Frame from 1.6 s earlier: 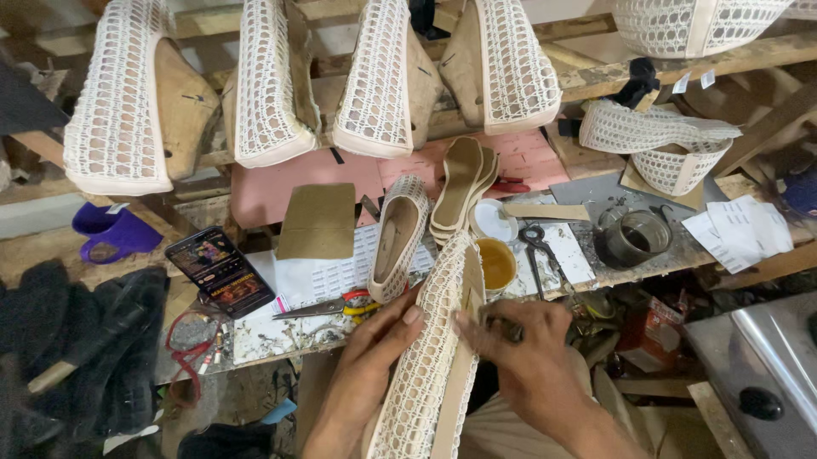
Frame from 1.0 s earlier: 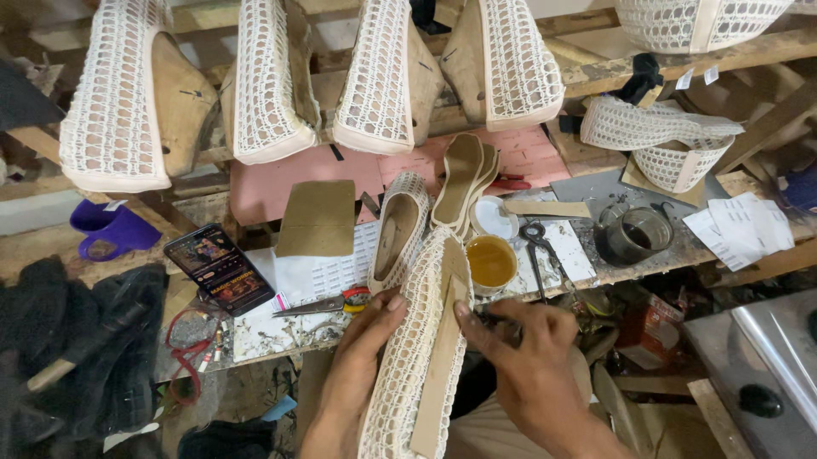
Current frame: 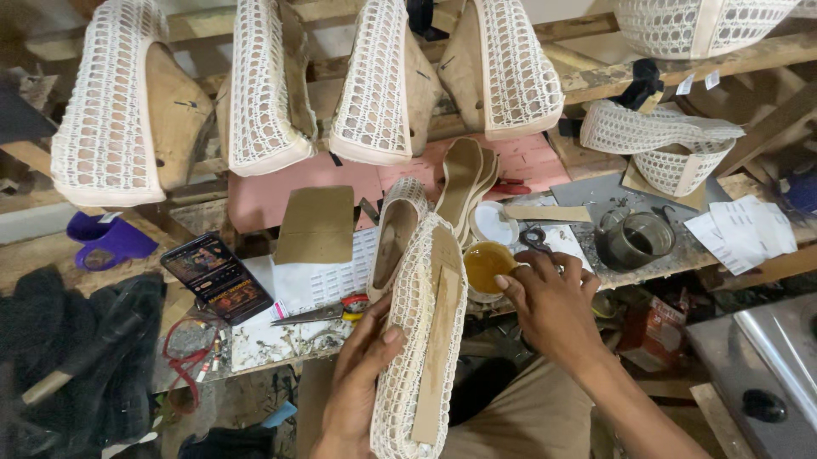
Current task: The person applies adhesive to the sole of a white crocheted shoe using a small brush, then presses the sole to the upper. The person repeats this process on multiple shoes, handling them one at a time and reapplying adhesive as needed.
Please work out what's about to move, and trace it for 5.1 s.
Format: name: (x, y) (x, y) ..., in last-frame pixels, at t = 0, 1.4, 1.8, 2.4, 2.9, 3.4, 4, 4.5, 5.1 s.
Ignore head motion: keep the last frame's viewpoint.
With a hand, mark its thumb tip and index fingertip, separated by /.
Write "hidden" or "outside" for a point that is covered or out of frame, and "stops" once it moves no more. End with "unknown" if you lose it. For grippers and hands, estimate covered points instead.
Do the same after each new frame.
white crocheted shoe on a wooden last: (420, 337) (420, 325) (414, 321) (421, 330) (421, 332) (438, 357) (424, 338) (396, 319) (325, 318)
left hand: (399, 335)/(404, 293) (410, 313)/(396, 273) (407, 310)/(393, 270) (413, 321)/(396, 274) (416, 323)/(400, 279) (426, 345)/(427, 303) (401, 311)/(415, 276) (400, 353)/(394, 309) (287, 370)/(310, 307)
right hand: (503, 286)/(508, 276) (491, 376)/(451, 330) (489, 404)/(450, 360) (507, 380)/(455, 349) (466, 442)/(441, 430) (533, 319)/(485, 289) (440, 449)/(425, 426) (403, 416)/(454, 302) (483, 292)/(491, 260)

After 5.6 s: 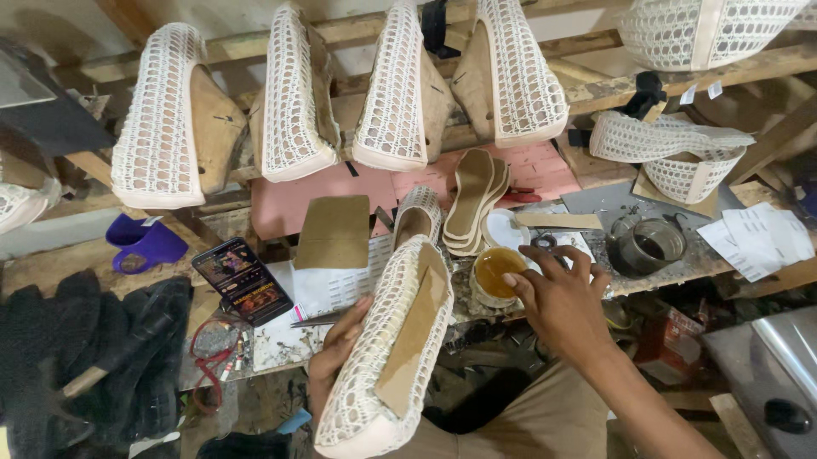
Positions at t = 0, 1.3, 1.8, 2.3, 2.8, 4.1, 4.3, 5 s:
white crocheted shoe on a wooden last: (388, 347) (429, 341) (426, 343) (431, 344) (436, 349) (422, 345) (423, 348) (418, 352)
left hand: (344, 339)/(369, 300) (428, 365)/(413, 329) (426, 366)/(408, 326) (440, 377)/(416, 328) (462, 376)/(417, 314) (454, 383)/(401, 311) (445, 373)/(406, 311) (374, 301)/(389, 268)
right hand: (509, 285)/(513, 275) (492, 398)/(453, 365) (474, 411)/(444, 396) (471, 420)/(463, 415) (498, 398)/(466, 388) (514, 377)/(473, 382) (479, 372)/(472, 371) (499, 329)/(466, 278)

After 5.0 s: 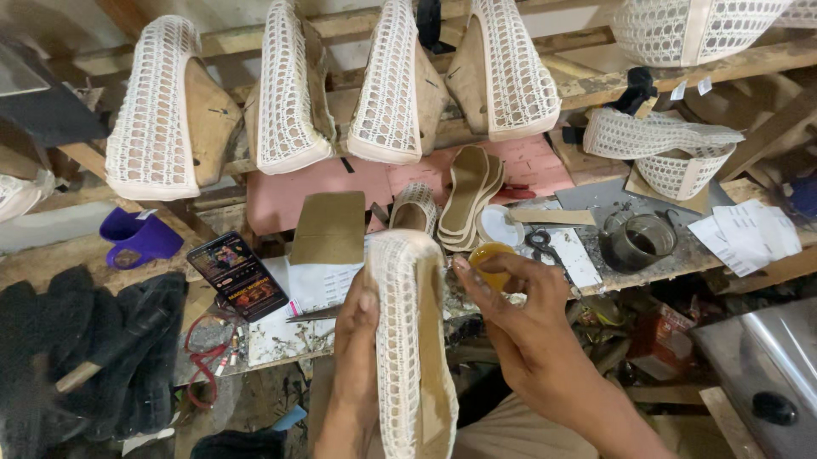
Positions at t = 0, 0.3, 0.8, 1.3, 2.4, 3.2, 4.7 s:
white crocheted shoe on a wooden last: (412, 347) (414, 361) (405, 347) (408, 353) (423, 363) (418, 369) (407, 361)
left hand: (369, 295)/(384, 264) (389, 299)/(407, 277) (373, 299)/(412, 302) (381, 307)/(405, 288) (395, 316)/(401, 285) (397, 321)/(398, 285) (376, 318)/(403, 289)
right hand: (493, 323)/(460, 272) (498, 303)/(450, 281) (507, 294)/(493, 249) (507, 279)/(516, 270) (507, 330)/(464, 293) (512, 345)/(475, 299) (496, 285)/(506, 277)

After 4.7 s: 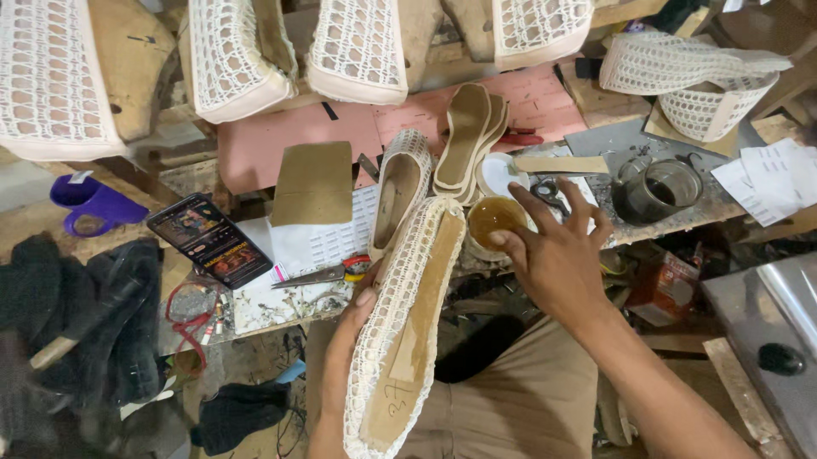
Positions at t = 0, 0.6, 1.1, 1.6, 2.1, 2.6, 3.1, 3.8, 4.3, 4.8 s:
white crocheted shoe on a wooden last: (402, 329) (417, 320) (411, 322) (420, 323) (417, 321) (418, 322) (411, 328) (407, 335) (415, 332) (428, 293)
left hand: (366, 287)/(396, 252) (382, 285)/(409, 249) (373, 288)/(391, 252) (387, 288)/(396, 253) (381, 287)/(391, 250) (384, 303)/(383, 257) (373, 299)/(393, 257) (372, 299)/(396, 264) (377, 290)/(413, 260) (385, 246)/(425, 237)
right hand: (497, 244)/(508, 233) (498, 299)/(452, 251) (479, 341)/(432, 300) (499, 298)/(452, 255) (484, 352)/(434, 322) (489, 341)/(445, 285) (483, 345)/(423, 315) (495, 341)/(430, 316) (489, 354)/(417, 335) (487, 316)/(423, 291)

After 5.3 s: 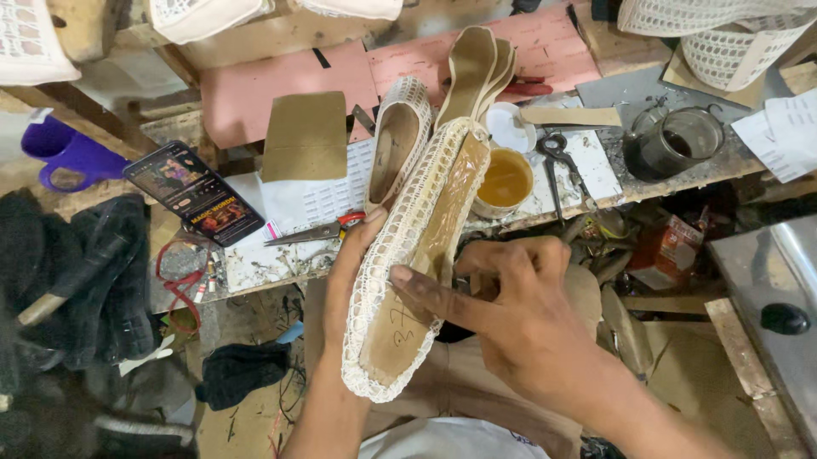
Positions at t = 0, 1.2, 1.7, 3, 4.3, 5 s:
white crocheted shoe on a wooden last: (414, 259) (408, 290) (408, 295) (398, 300) stops
left hand: (371, 219)/(415, 201) (368, 247)/(413, 225) (371, 251)/(419, 226) (360, 257)/(405, 232) (363, 258)/(413, 241) (367, 256)/(414, 234)
right hand: (504, 296)/(416, 261) (523, 200)/(617, 116) (517, 199)/(598, 117) (652, 152)/(609, 138) (654, 187)/(636, 172) (648, 197)/(656, 167)

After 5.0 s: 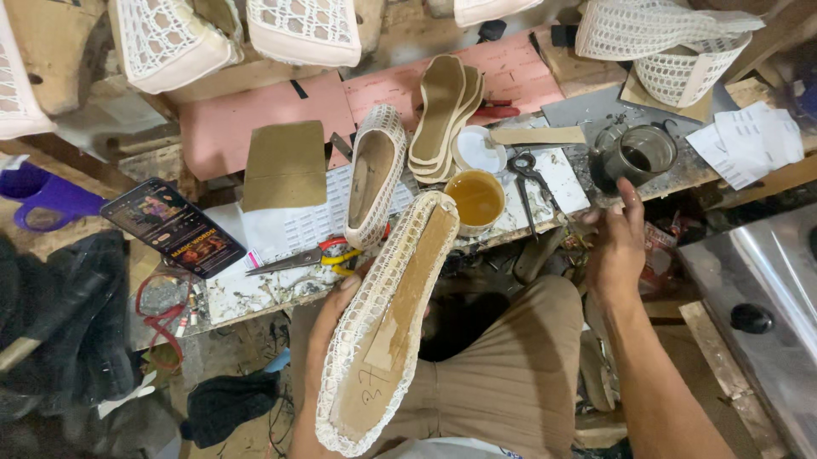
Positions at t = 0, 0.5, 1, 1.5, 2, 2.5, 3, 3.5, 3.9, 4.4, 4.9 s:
white crocheted shoe on a wooden last: (386, 323) (383, 318) (378, 296) (390, 290) (396, 281) (407, 269) (409, 272) (416, 273) (408, 271) stops
left hand: (348, 279)/(394, 254) (341, 280)/(387, 255) (336, 263)/(383, 242) (347, 264)/(390, 239) (356, 255)/(367, 221) (365, 244)/(372, 205) (372, 246)/(368, 206) (380, 241)/(381, 200) (375, 235)/(371, 201) (380, 242)/(370, 201) (371, 240)/(364, 210)
right hand: (617, 207)/(624, 178) (614, 222)/(640, 205) (577, 231)/(540, 212) (472, 227)/(482, 189) (494, 216)/(494, 219) (475, 304)/(424, 250) (474, 295)/(431, 255) (485, 286)/(442, 241) (481, 319)/(419, 308) (478, 298)/(435, 249) (466, 322)/(402, 321)

